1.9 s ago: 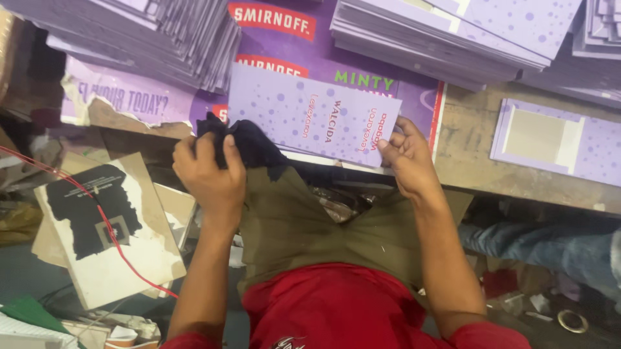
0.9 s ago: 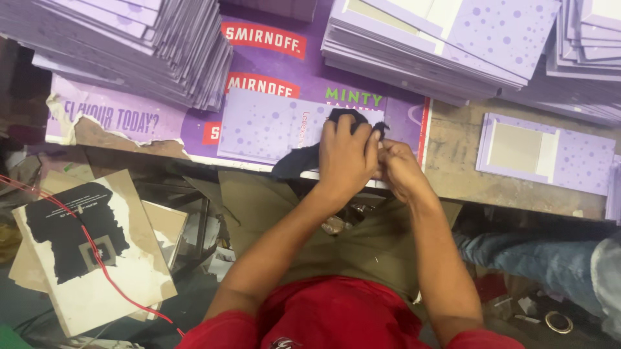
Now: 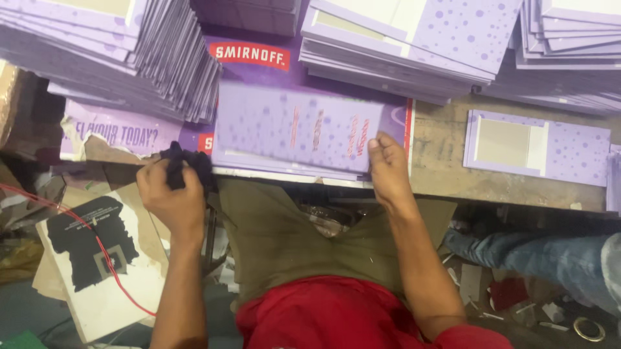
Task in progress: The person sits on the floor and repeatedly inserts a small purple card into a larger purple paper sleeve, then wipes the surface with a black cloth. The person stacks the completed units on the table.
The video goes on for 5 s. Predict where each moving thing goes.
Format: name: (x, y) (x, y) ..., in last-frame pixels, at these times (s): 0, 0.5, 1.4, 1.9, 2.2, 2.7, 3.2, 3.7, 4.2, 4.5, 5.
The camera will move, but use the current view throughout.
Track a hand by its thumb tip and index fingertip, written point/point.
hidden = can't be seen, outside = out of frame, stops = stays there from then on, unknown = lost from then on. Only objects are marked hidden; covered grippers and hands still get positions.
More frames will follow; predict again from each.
black cloth: (186, 165) (236, 208) (331, 137) (283, 148) (147, 191) (102, 128) stops
purple dotted card with white panel: (298, 126) (286, 160) (292, 139) (289, 141) (288, 140) (295, 144) (301, 142) (297, 143) (304, 143) stops
thick bundle of purple dotted cards: (408, 34) (408, 34) (408, 34) (408, 34) (408, 34) (408, 34) (408, 34) (408, 34) (415, 23) (414, 21) (425, 8)
left hand: (185, 164)/(173, 158) (187, 148)/(217, 146) (347, 137)/(342, 125) (265, 140)/(260, 133) (92, 202)/(103, 189) (294, 161)/(288, 133) (310, 145)/(314, 121) (308, 151)/(310, 120) (323, 14)/(311, 15) outside/(311, 20) outside
right hand: (370, 139)/(360, 133) (369, 155)/(354, 140) (364, 158)/(367, 141) (354, 157)/(360, 148) (353, 155)/(362, 133) (347, 154)/(368, 135) (352, 143)/(360, 120) (323, 155)/(357, 122) (489, 70)/(488, 72) (475, 64)/(476, 69) (482, 67)/(489, 67)

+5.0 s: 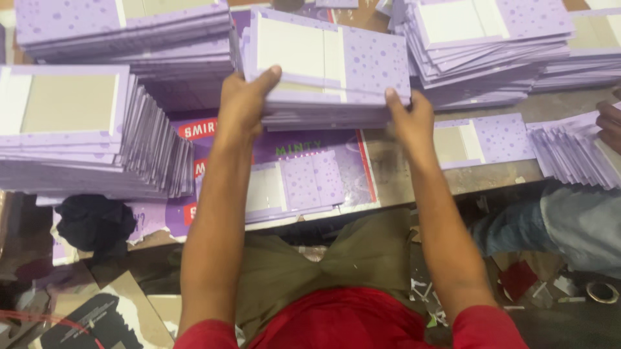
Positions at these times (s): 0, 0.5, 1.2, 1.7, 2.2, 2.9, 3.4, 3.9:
black cloth: (95, 223) (95, 223) (95, 223) (95, 223) (95, 223) (83, 234) (89, 223) (86, 223)
thick bundle of purple dotted cards: (328, 66) (346, 161) (322, 86) (325, 70) (317, 74) (299, 82) stops
purple dotted card with white stripe: hidden hidden (321, 72) (323, 54) (317, 61) (300, 69) (300, 69) (294, 59)
left hand: (275, 71)/(268, 72) (255, 190)/(252, 137) (241, 87)/(244, 83) (244, 83)/(248, 66) (316, 138)/(309, 71) (108, 220)/(66, 240) (113, 213)/(75, 219) (109, 218)/(72, 223)
right hand: (388, 92)/(396, 90) (454, 95)/(395, 113) (381, 70)/(375, 57) (380, 52)/(378, 42) (352, 101)/(344, 17) (357, 106)/(366, 39) (363, 107)/(362, 38) (356, 97)/(349, 19)

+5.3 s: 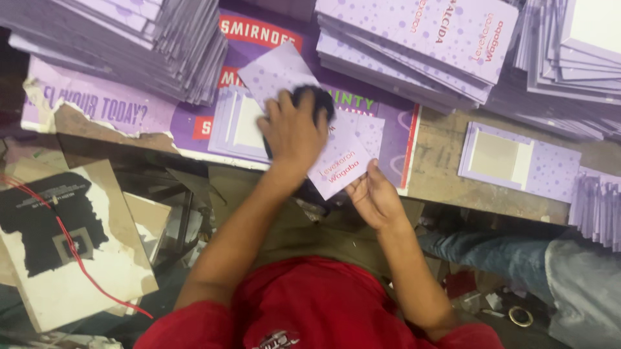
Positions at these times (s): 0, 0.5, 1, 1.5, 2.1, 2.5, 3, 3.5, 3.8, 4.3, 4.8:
black cloth: (306, 111) (324, 122) (213, 173) (162, 158) (331, 119) (296, 117) (266, 171) (147, 127) (194, 146) stops
purple dotted card with white stripe: (306, 121) (320, 135) (318, 136) (300, 132) (302, 133) (302, 133) (302, 133) (302, 133) (311, 135) (304, 143) (317, 140)
left hand: (319, 116)/(306, 99) (334, 131)/(326, 119) (186, 168)/(215, 140) (164, 150)/(143, 147) (338, 140)/(337, 120) (322, 128)/(309, 115) (269, 163)/(256, 163) (166, 113)/(127, 106) (317, 165)/(303, 121) (341, 163)/(342, 109) (324, 133)/(318, 110)
right hand: (375, 160)/(354, 152) (375, 164)/(353, 154) (391, 176)/(368, 176) (370, 171)/(340, 143) (354, 183)/(367, 131) (356, 185)/(376, 124) (356, 185)/(379, 116) (362, 188)/(369, 124) (371, 184)/(371, 122) (351, 145)/(373, 108) (384, 137)/(375, 126)

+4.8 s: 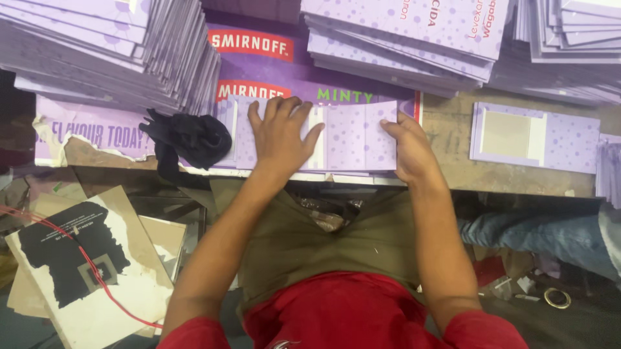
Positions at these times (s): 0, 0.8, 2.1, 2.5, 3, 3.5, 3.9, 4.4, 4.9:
thick bundle of purple dotted cards: (403, 27) (403, 27) (403, 27) (403, 27) (403, 27) (403, 27) (409, 3) (418, 5) (416, 12)
purple dotted card with white stripe: (315, 138) (308, 134) (297, 129) (311, 128) (305, 129) (303, 149) stops
purple dotted card with white stripe: (403, 15) (403, 15) (403, 15) (403, 15) (403, 15) (403, 15) outside outside outside
thin stack of purple dotted cards: (296, 141) (296, 141) (296, 137) (311, 135) (305, 135) (302, 153) stops
left hand: (321, 129)/(311, 107) (316, 188)/(327, 109) (241, 116)/(237, 116) (236, 147)/(222, 126) (249, 121)/(220, 100) (290, 104)/(271, 88) outside outside outside/(329, 1)
right hand: (381, 124)/(370, 114) (366, 152)/(375, 137) (345, 163)/(377, 126) (372, 146)/(386, 125) (364, 134)/(379, 121) (477, 82)/(490, 88) (488, 47)/(498, 53) (491, 48)/(504, 48) (482, 52)/(490, 56)

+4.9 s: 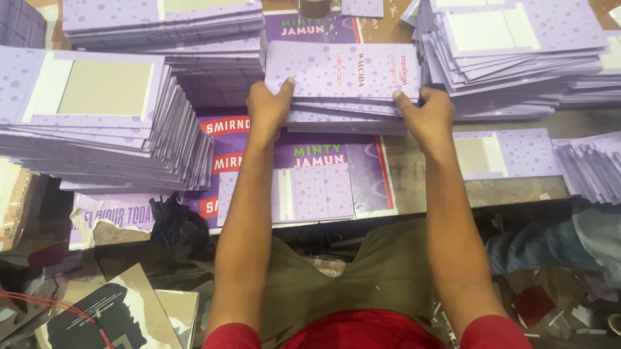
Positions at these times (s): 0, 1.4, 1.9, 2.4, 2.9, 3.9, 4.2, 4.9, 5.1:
black cloth: (179, 228) (179, 228) (179, 228) (179, 228) (173, 236) (419, 162) (350, 162) (312, 149) (318, 163)
thick bundle of purple dotted cards: (342, 80) (345, 118) (434, 183) (423, 176) (411, 178) stops
purple dotted card with white stripe: (342, 70) (351, 106) (437, 179) (426, 169) (418, 171) stops
left hand: (289, 79)/(280, 88) (286, 143)/(283, 126) (376, 175)/(371, 160) (376, 170)/(363, 150) (180, 219)/(142, 226) (440, 182)/(452, 163) (375, 170)/(381, 150) (327, 167)/(328, 143) (338, 176)/(343, 155)
right hand: (398, 94)/(409, 95) (450, 171)/(396, 143) (511, 227)/(495, 197) (473, 198)/(468, 218) (446, 210)/(467, 172) (466, 211)/(468, 157) (465, 213)/(464, 158) (480, 214)/(480, 155) (470, 211)/(470, 142)

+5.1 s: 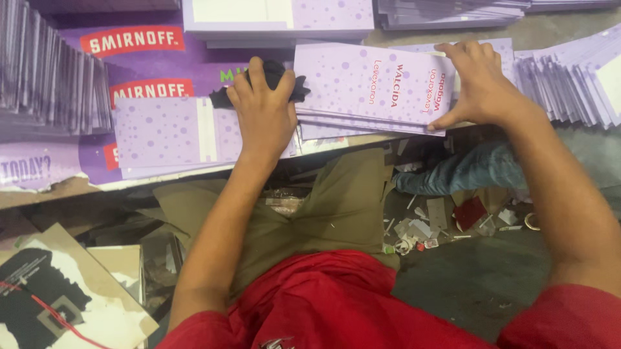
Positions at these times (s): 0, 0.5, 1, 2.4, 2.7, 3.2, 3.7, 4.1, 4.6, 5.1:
black cloth: (262, 85) (248, 87) (240, 95) (399, 86) (389, 151) (64, 215) (16, 197) outside stops
purple dotted card with white stripe: (375, 83) (384, 90) (371, 90) (359, 83) (359, 83) (365, 61) (367, 78) (253, 149) (230, 137) (226, 131)
left hand: (286, 100)/(289, 71) (286, 106)/(281, 76) (263, 111)/(249, 78) (420, 97)/(422, 78) (401, 146)/(410, 129) (45, 229)/(36, 225) (35, 217)/(14, 216) (182, 172)/(146, 124) (172, 160)/(132, 114) (160, 141)/(125, 104)
right hand: (433, 132)/(439, 50) (449, 115)/(454, 93) (443, 119)/(426, 97) (419, 126)/(436, 54) (423, 121)/(423, 55) (430, 84)/(417, 60) (450, 91)/(438, 85) (329, 156)/(317, 146) (268, 128)/(284, 101) (268, 119)/(273, 92)

